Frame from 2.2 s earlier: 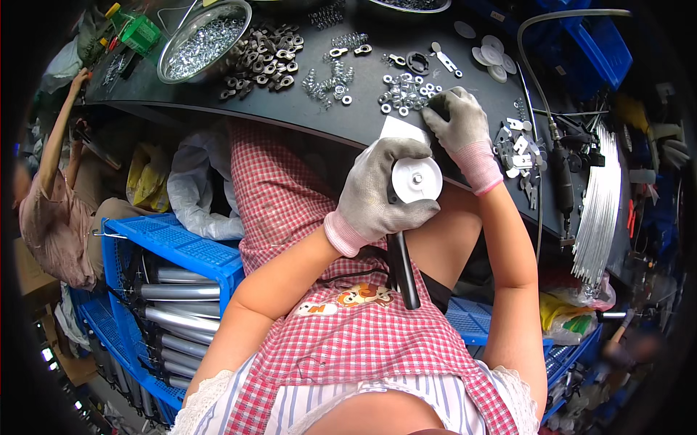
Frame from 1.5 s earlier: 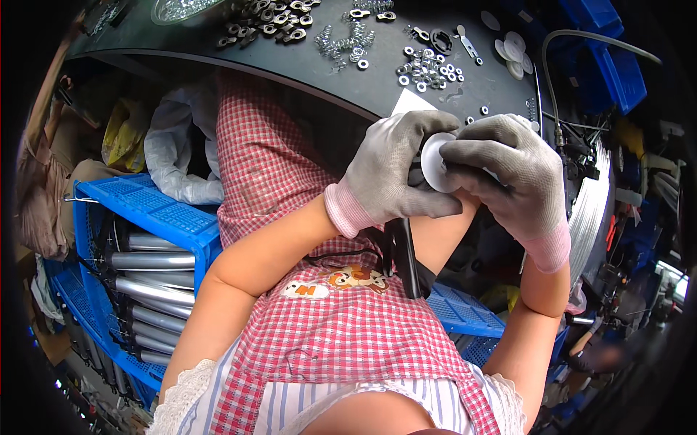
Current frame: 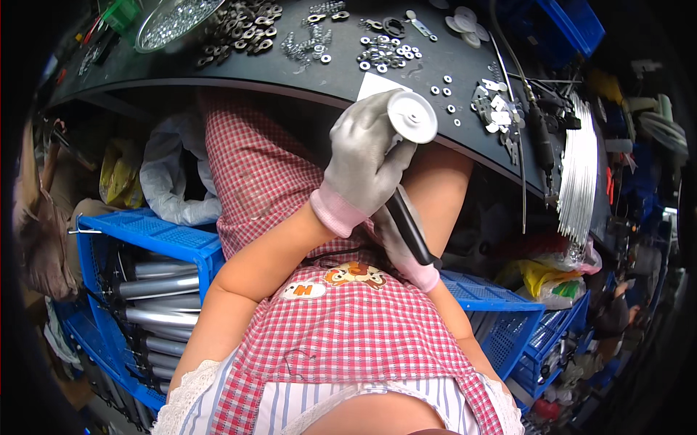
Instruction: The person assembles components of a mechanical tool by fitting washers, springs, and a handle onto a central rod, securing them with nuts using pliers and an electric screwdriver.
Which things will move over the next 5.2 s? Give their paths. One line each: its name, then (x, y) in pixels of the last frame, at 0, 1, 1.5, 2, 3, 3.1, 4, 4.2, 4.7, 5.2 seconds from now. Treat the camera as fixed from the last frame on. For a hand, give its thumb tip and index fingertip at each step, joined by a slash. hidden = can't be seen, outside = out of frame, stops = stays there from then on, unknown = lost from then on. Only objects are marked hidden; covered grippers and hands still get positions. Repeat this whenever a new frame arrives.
black caulking gun handle with rod and white piston: (392, 185) (482, 207) (422, 161) (453, 203) (474, 240) (487, 226) (144, 62) (96, 90) (333, 127) (326, 106)
aluminium barrel tube: hidden hidden (471, 371) (594, 326) (601, 317) (587, 310) outside hidden (504, 245) (499, 280)
black ribbed end cap: hidden hidden hidden hidden hidden hidden hidden hidden (553, 298) (552, 353)
left hand: (407, 152)/(401, 108) (479, 204)/(466, 206) (422, 148)/(422, 128) (449, 194)/(442, 191) (487, 218)/(460, 210) (500, 239)/(516, 175) outside (103, 55)/(104, 16) (336, 149)/(384, 107) (325, 147)/(366, 96)
right hand: (375, 213)/(380, 178) (456, 296)/(473, 284) (463, 386)/(474, 388) (582, 387)/(591, 373) (549, 318)/(561, 233) (545, 289)/(548, 219) (420, 234)/(425, 230) (406, 214)/(414, 210) (569, 308)/(553, 265) (525, 347)/(551, 349)

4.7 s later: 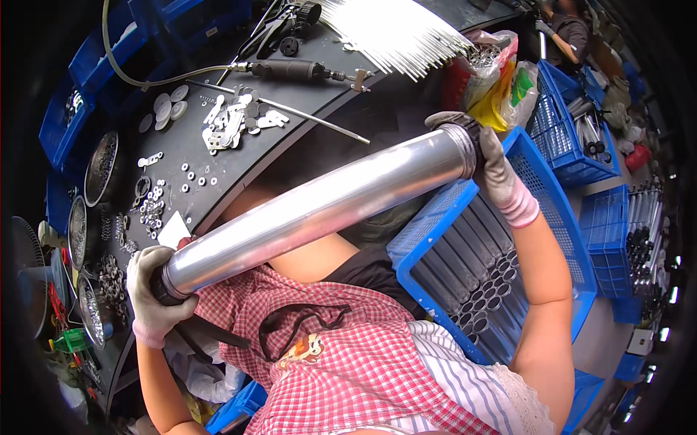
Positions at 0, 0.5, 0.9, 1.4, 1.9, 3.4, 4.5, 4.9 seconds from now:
black caulking gun handle with rod and white piston: (166, 296) (152, 293) (160, 293) (167, 308) outside hidden hidden hidden
aluminium barrel tube: (321, 207) (335, 249) (299, 246) (252, 236) (118, 355) hidden hidden hidden
black ribbed end cap: (470, 147) (530, 210) (472, 195) (466, 173) (202, 77) hidden hidden hidden
left hand: (187, 296)/(166, 254) (174, 309)/(162, 257) (187, 313)/(158, 246) (190, 315)/(155, 261) (160, 428)/(116, 427) (215, 358)/(217, 358) (231, 339)/(226, 335) (220, 346)/(218, 341)
right hand: (490, 134)/(435, 119) (488, 242)/(517, 214) (493, 204)/(436, 137) (460, 159)/(435, 143) (224, 146)/(175, 94) (250, 355)/(236, 363) (288, 237)/(278, 242) (260, 257)/(247, 264)

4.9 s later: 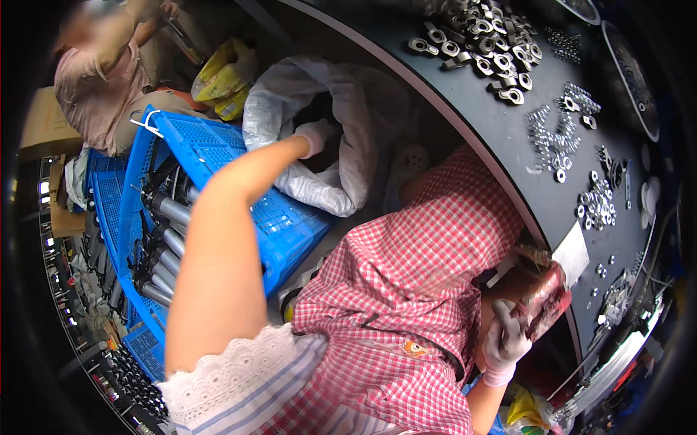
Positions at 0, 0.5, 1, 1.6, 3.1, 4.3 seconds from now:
black caulking gun handle frame: hidden (347, 268) (386, 243) (374, 182) (650, 259) (617, 243)
left hand: (326, 138)/(332, 132) (301, 298)/(339, 143) (334, 244)/(380, 206) (362, 196)/(379, 166) (602, 307)/(636, 272) (592, 280)/(608, 252)
right hand: (500, 318)/(497, 304) (331, 302)/(360, 244) (555, 214)/(547, 190) (541, 96)/(528, 75) (624, 322)/(628, 303) (621, 254)/(635, 239)

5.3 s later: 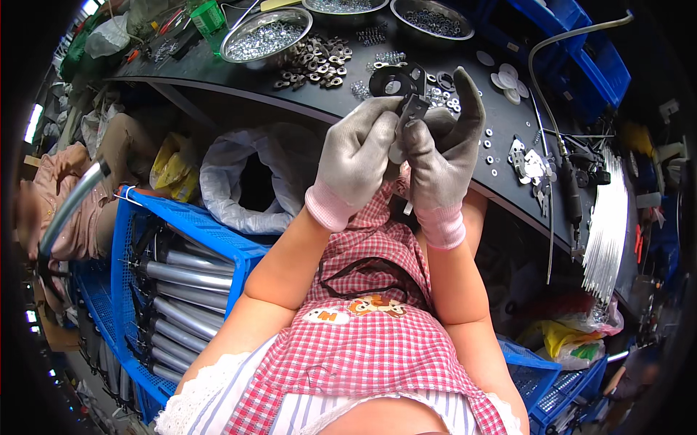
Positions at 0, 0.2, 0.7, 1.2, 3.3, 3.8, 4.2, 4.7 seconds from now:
black caulking gun handle frame: (399, 98) (374, 123) (304, 150) (323, 138) (460, 155) (457, 159) (450, 154) (487, 129)
flat metal release lever: (412, 114) (383, 151) (316, 164) (330, 160) hidden hidden hidden (451, 156)
left hand: (401, 126)/(405, 108) (385, 184)/(376, 140) (320, 187)/(305, 153) (334, 180)/(320, 142) (428, 183)/(475, 149) (429, 190)/(469, 155) (421, 185)/(458, 149) (445, 171)/(468, 110)
right hand: (408, 119)/(454, 75) (409, 127)/(418, 81) (435, 83)/(436, 70) (430, 71)/(437, 55) (593, 224)/(597, 224) (589, 223)/(589, 223) (599, 229)/(602, 224) (618, 307)/(617, 284)

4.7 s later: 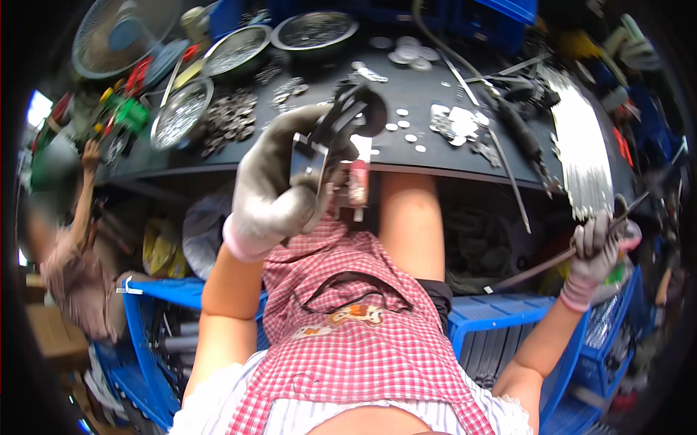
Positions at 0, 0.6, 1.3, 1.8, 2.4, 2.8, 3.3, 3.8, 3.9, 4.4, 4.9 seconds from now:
black caulking gun handle frame: (343, 125) (334, 196) (352, 207) (346, 202) (344, 212) (341, 206) (335, 205) (348, 222) (347, 223) (374, 227) (270, 217)
small metal drive plate: hidden (362, 183) (375, 205) (358, 194) (351, 209) (345, 201) (335, 200) (348, 225) (347, 225) (384, 230) hidden
flat metal release lever: (318, 169) (312, 185) (327, 200) (320, 191) (319, 199) (313, 195) (299, 196) (309, 219) (307, 221) (351, 223) hidden
long steel rod: (572, 252) (460, 205) (453, 213) (439, 221) (431, 239) (429, 235) (415, 232) (415, 241) (414, 244) (389, 227) (322, 211)
left hand: (310, 186)/(325, 117) (295, 156)/(356, 145) (295, 181)/(366, 169) (302, 186)/(361, 182) (299, 196)/(347, 197) (292, 203)/(345, 200) (283, 207)/(324, 192) (286, 208)/(345, 201) (286, 210)/(349, 206) (344, 222)/(385, 235) (227, 198)/(265, 178)
right hand: (615, 223)/(602, 200) (492, 219)/(491, 188) (479, 227)/(474, 200) (469, 235)/(455, 217) (462, 263)/(443, 247) (467, 254)/(453, 222) (448, 261)/(435, 229) (442, 267)/(423, 243) (438, 273)/(417, 252) (418, 249)/(415, 241) (491, 212)/(489, 214)

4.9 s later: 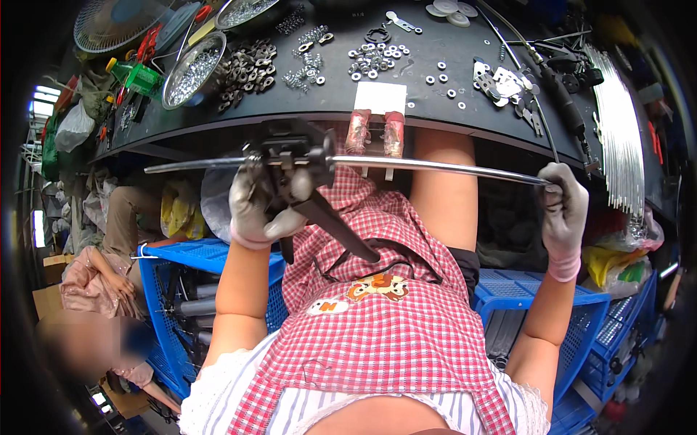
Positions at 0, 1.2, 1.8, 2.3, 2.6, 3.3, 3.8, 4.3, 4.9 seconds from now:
black caulking gun handle frame: (289, 169) (371, 155) stops
long steel rod: (354, 161) (372, 136) stops
black ribbed collar cap: hidden hidden hidden hidden (533, 219) (471, 12) (326, 19) (319, 13) (332, 15)
steel coil spring: hidden (317, 31) (317, 31) (317, 31) (314, 26) (309, 25) (291, 9) (281, 3) (282, 4)
left hand: (241, 148)/(286, 125) (363, 172)/(387, 175) (290, 78)/(289, 73) (303, 38)/(300, 36) (310, 44)/(310, 32) (309, 43)/(310, 32) (312, 26)/(306, 15) (295, 5)/(292, 1) (296, 2)/(300, 0)
right hand: (543, 183)/(537, 186) (504, 221)/(504, 220) (457, 205)/(457, 202) (483, 221)/(485, 214) (526, 227)/(531, 216) (473, 8)/(455, 0) (329, 14)/(312, 12) (324, 9)/outside (339, 13)/(324, 5)

